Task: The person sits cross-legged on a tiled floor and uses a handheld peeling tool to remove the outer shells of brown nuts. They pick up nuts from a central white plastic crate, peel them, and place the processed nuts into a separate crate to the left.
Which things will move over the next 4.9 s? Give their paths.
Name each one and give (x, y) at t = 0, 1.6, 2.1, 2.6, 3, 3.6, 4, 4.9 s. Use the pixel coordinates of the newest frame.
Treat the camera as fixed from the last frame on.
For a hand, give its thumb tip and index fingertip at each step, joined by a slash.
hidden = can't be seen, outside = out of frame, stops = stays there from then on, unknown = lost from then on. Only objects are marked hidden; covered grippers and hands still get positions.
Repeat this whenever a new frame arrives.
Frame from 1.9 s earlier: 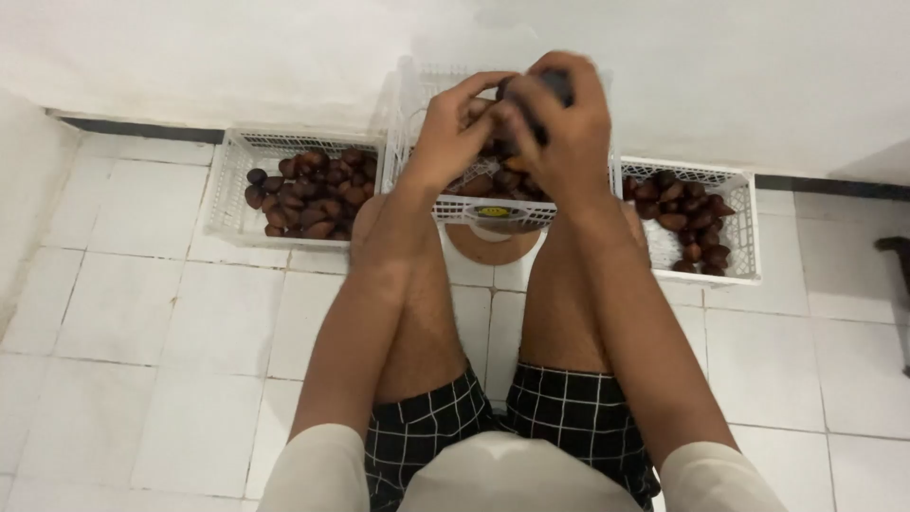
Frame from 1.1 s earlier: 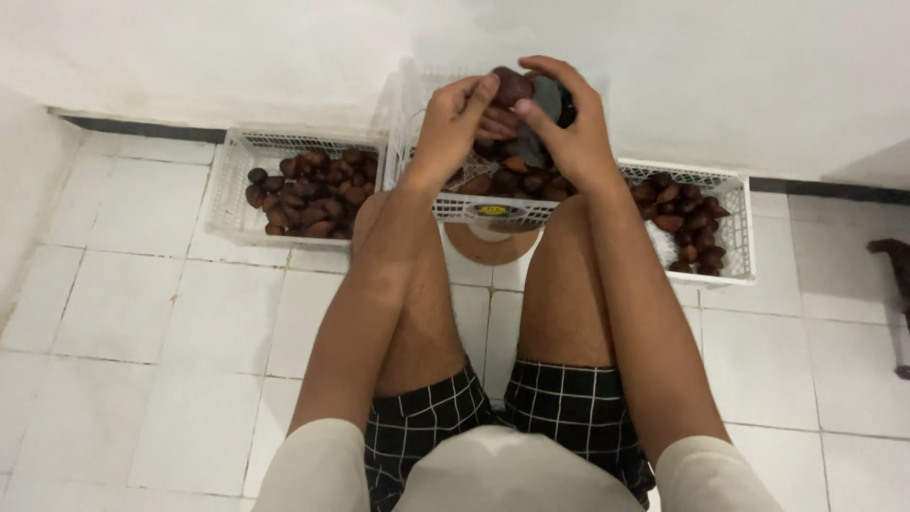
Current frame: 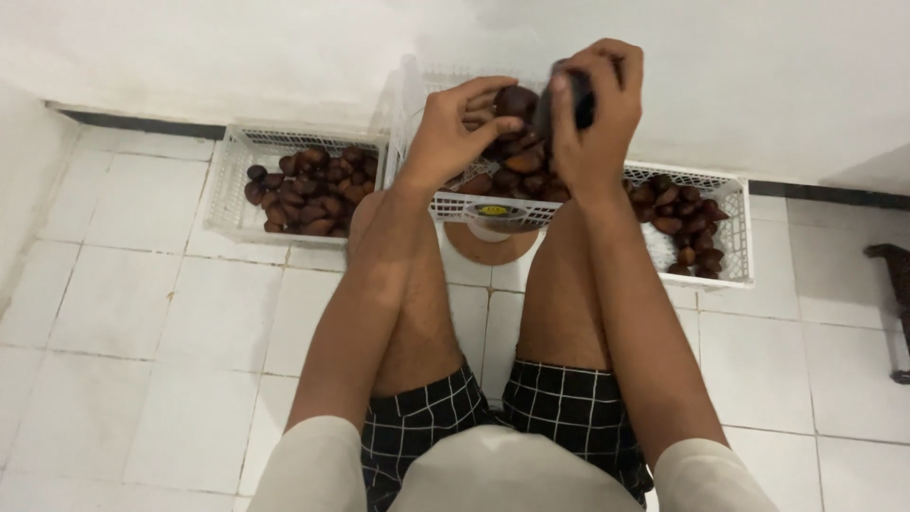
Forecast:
grey and black peeling tool: (569, 100) hidden hidden (592, 159) (568, 152) (574, 138) (595, 102) (578, 113)
rounded brown nut: (515, 107) (269, 207) hidden hidden hidden hidden hidden hidden
pointed brown nut: hidden (422, 173) (422, 173) (422, 173) (444, 138) (513, 32) (533, 64) (541, 47)
left hand: (521, 122)/(518, 84) (260, 197)/(261, 200) (269, 179)/(287, 177) (448, 110)/(448, 114) (438, 175)/(440, 168) outside/(528, 2) (524, 56)/(541, 40) (537, 48)/(555, 19)

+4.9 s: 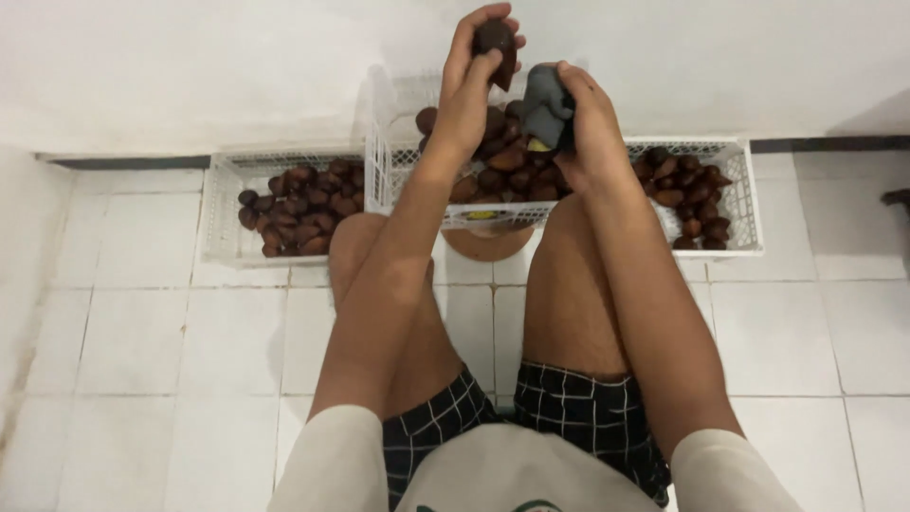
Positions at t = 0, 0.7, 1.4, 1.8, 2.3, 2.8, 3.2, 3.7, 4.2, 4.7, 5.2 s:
grey and black peeling tool: (547, 108) (546, 67) (526, 105) (518, 80) (524, 116) (535, 88) (530, 95) (543, 75) (571, 66) (513, 74) (520, 110)
pointed brown nut: (495, 50) (468, 53) (483, 65) (480, 62) (485, 64) (479, 62) (475, 64) (466, 83) (455, 58) (481, 40) (484, 66)
left hand: (493, 48)/(508, 16) (467, 50)/(484, 27) (482, 61)/(500, 28) (472, 42)/(493, 38) (480, 70)/(503, 23) (499, 63)/(500, 19) (477, 52)/(476, 19) (457, 59)/(472, 32) (444, 44)/(462, 24) (470, 57)/(484, 12) (448, 55)/(473, 40)
right hand: (566, 59)/(549, 65) (552, 35)/(545, 35) (548, 48)/(543, 55) (525, 63)/(520, 52) (541, 73)/(535, 73) (557, 62)/(546, 58) (546, 69)/(537, 66) (569, 58)/(559, 39) (596, 53)/(583, 31) (535, 92)/(541, 71) (540, 71)/(532, 75)

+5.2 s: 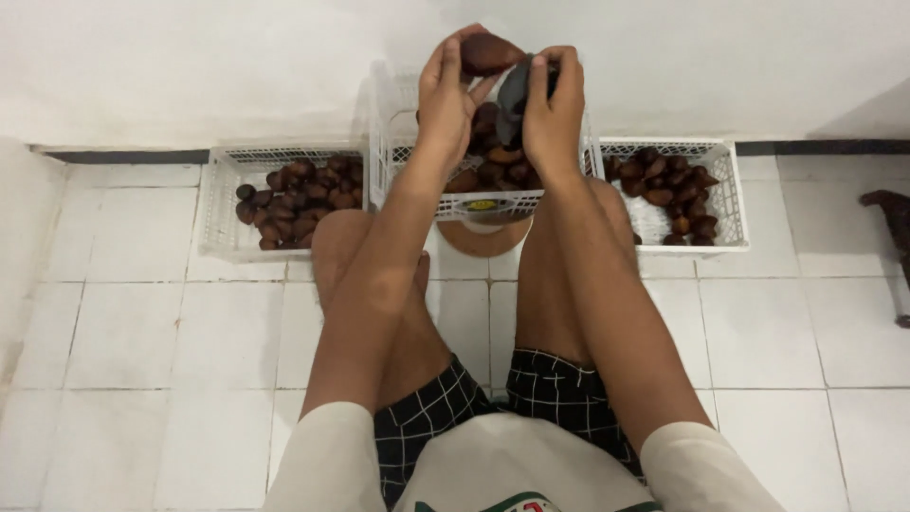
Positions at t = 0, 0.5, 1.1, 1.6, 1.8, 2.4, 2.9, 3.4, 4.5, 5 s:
grey and black peeling tool: (523, 97) (521, 113) (570, 70) (604, 114) (579, 109) (611, 91) (551, 99) (559, 115) (546, 119) (590, 93)
pointed brown nut: (491, 54) (526, 93) (504, 67) (510, 70) (515, 80) (519, 84) (520, 64) (522, 73) (516, 86) (515, 94)
left hand: (455, 44)/(479, 31) (532, 109)/(535, 61) (491, 61)/(516, 49) (522, 97)/(510, 50) (516, 103)/(525, 58) (525, 102)/(529, 52) (503, 61)/(526, 60) (520, 85)/(520, 52) (519, 97)/(536, 55) (522, 110)/(534, 65)
right hand: (543, 59)/(535, 65) (552, 63)/(535, 70) (548, 67)/(548, 45) (593, 95)/(594, 82) (556, 117)/(553, 97) (614, 61)/(612, 52) (532, 97)/(531, 72) (558, 81)/(550, 83) (525, 120)/(541, 108) (576, 79)/(568, 66)

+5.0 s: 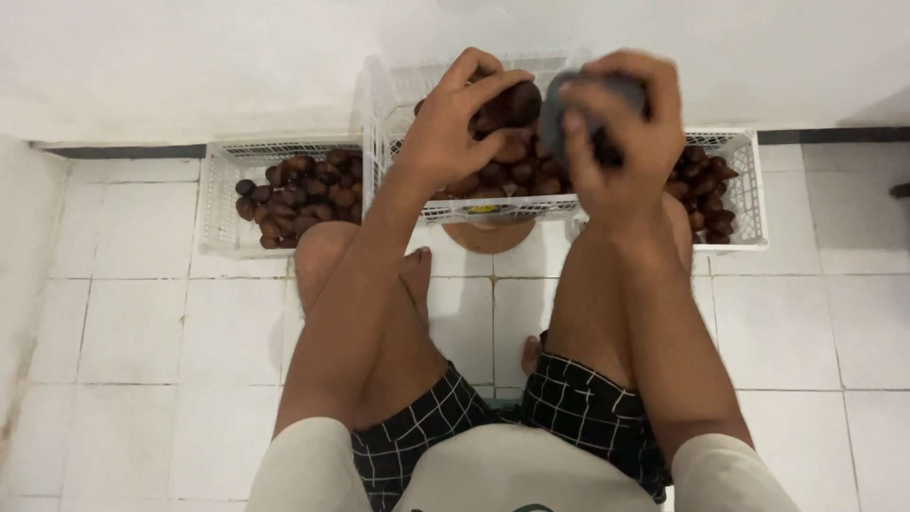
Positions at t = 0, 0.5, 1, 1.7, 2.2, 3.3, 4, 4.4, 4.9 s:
grey and black peeling tool: (590, 117) (597, 107) (577, 121) (565, 134) (570, 116) (600, 120) (620, 108) (577, 140) (555, 157)
pointed brown nut: (510, 105) (513, 106) (515, 120) (520, 116) hidden (532, 101) (538, 110) (521, 119) (506, 146)
left hand: (519, 123)/(531, 74) (529, 125)/(526, 77) (535, 137)/(532, 88) (538, 138)/(544, 91) (515, 157)/(547, 121) (537, 122)/(533, 86) (528, 103)/(566, 90) (539, 116)/(551, 90) (502, 162)/(526, 128)
right hand: (574, 102)/(565, 85) (597, 76)/(587, 65) (580, 84)/(573, 70) (577, 78)/(551, 87) (526, 116)/(530, 137) (608, 72)/(596, 77) (625, 73)/(613, 72) (576, 111)/(568, 104) (547, 123)/(534, 121)

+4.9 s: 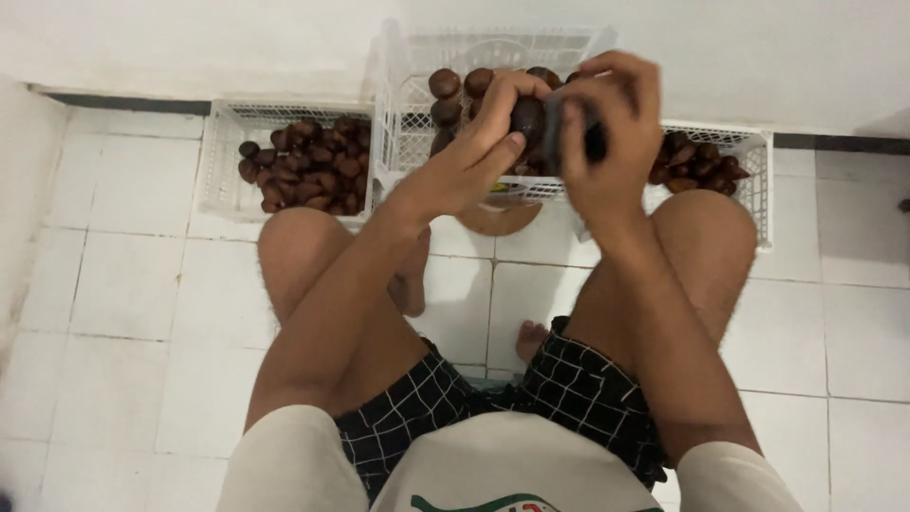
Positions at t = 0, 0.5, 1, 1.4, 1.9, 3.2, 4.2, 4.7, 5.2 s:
grey and black peeling tool: (574, 135) (614, 163) (583, 160) (567, 155) (601, 137) (584, 146) (547, 122) (539, 113) (577, 76)
pointed brown nut: (526, 119) (318, 111) (325, 205) hidden hidden hidden hidden hidden hidden
left hand: (521, 136)/(548, 103) (329, 102)/(329, 100) (306, 195)/(314, 193) (267, 167)/(275, 165) (333, 13)/outside (503, 107)/(510, 84) (512, 160)/(500, 113) (546, 143)/(536, 129) (526, 116)/(552, 68)
right hand: (569, 98)/(556, 96) (604, 136)/(603, 129) (570, 143)/(565, 134) (554, 137)/(548, 131) (584, 110)/(585, 106) (568, 142)/(572, 123) (531, 120)/(549, 81) (522, 109)/(536, 72) (569, 61)/(604, 31)

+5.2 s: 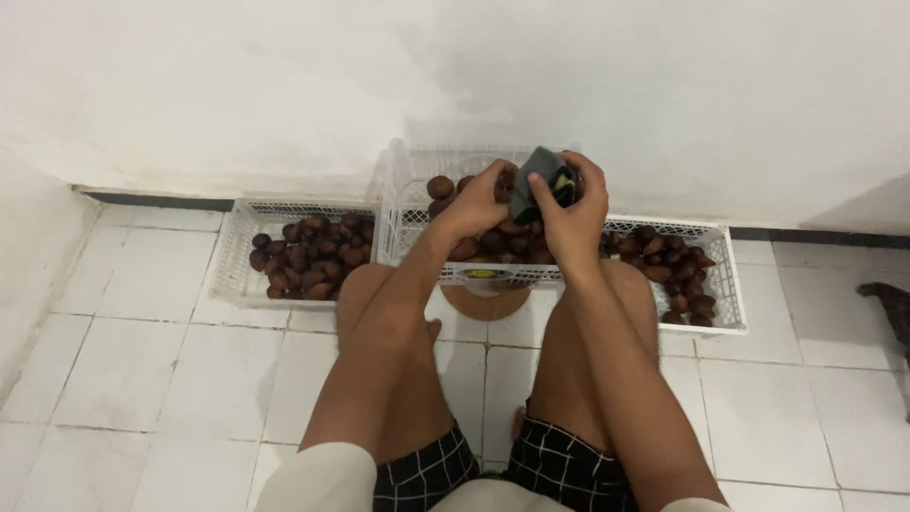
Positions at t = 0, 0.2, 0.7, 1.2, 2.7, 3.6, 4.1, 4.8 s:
grey and black peeling tool: (543, 183) (533, 182) (545, 184) (538, 180) (525, 186) (541, 178) (529, 180) (531, 183)
plump brown nut: (505, 185) (499, 185) (503, 185) (499, 169) (495, 167) (497, 157) stops
left hand: (507, 213)/(526, 177) (529, 203)/(527, 170) (503, 165)/(518, 166) (500, 161)/(515, 147) (489, 167)/(515, 149) (487, 162)/(509, 141) (484, 161)/(508, 146) (481, 157)/(502, 141)
right hand: (535, 173)/(561, 153) (526, 173)/(544, 146) (531, 187)/(536, 155) (530, 175)/(535, 143) (519, 180)/(520, 152) (539, 166)/(535, 145) (513, 183)/(507, 161) (514, 187)/(504, 162)

